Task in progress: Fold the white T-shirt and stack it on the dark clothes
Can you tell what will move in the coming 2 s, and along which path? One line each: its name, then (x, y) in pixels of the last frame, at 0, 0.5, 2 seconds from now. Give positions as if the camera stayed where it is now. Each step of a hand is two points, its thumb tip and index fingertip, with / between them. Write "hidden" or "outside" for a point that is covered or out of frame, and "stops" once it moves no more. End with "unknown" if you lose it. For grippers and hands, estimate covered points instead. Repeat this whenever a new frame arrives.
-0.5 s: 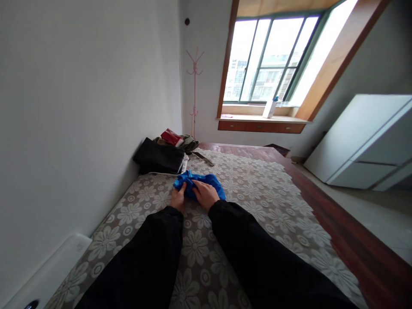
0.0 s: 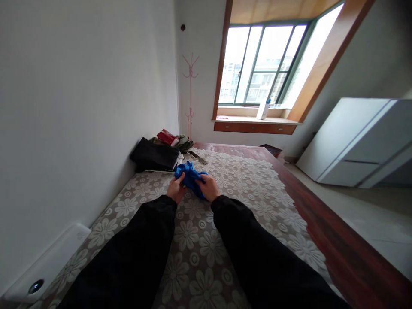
blue T-shirt with printed lettering: (192, 179) (206, 203) (206, 187)
left hand: (185, 171)/(186, 172) (166, 181)/(166, 186) (163, 174)/(160, 175)
right hand: (195, 179)/(195, 178) (243, 195)/(244, 193) (251, 178)/(256, 179)

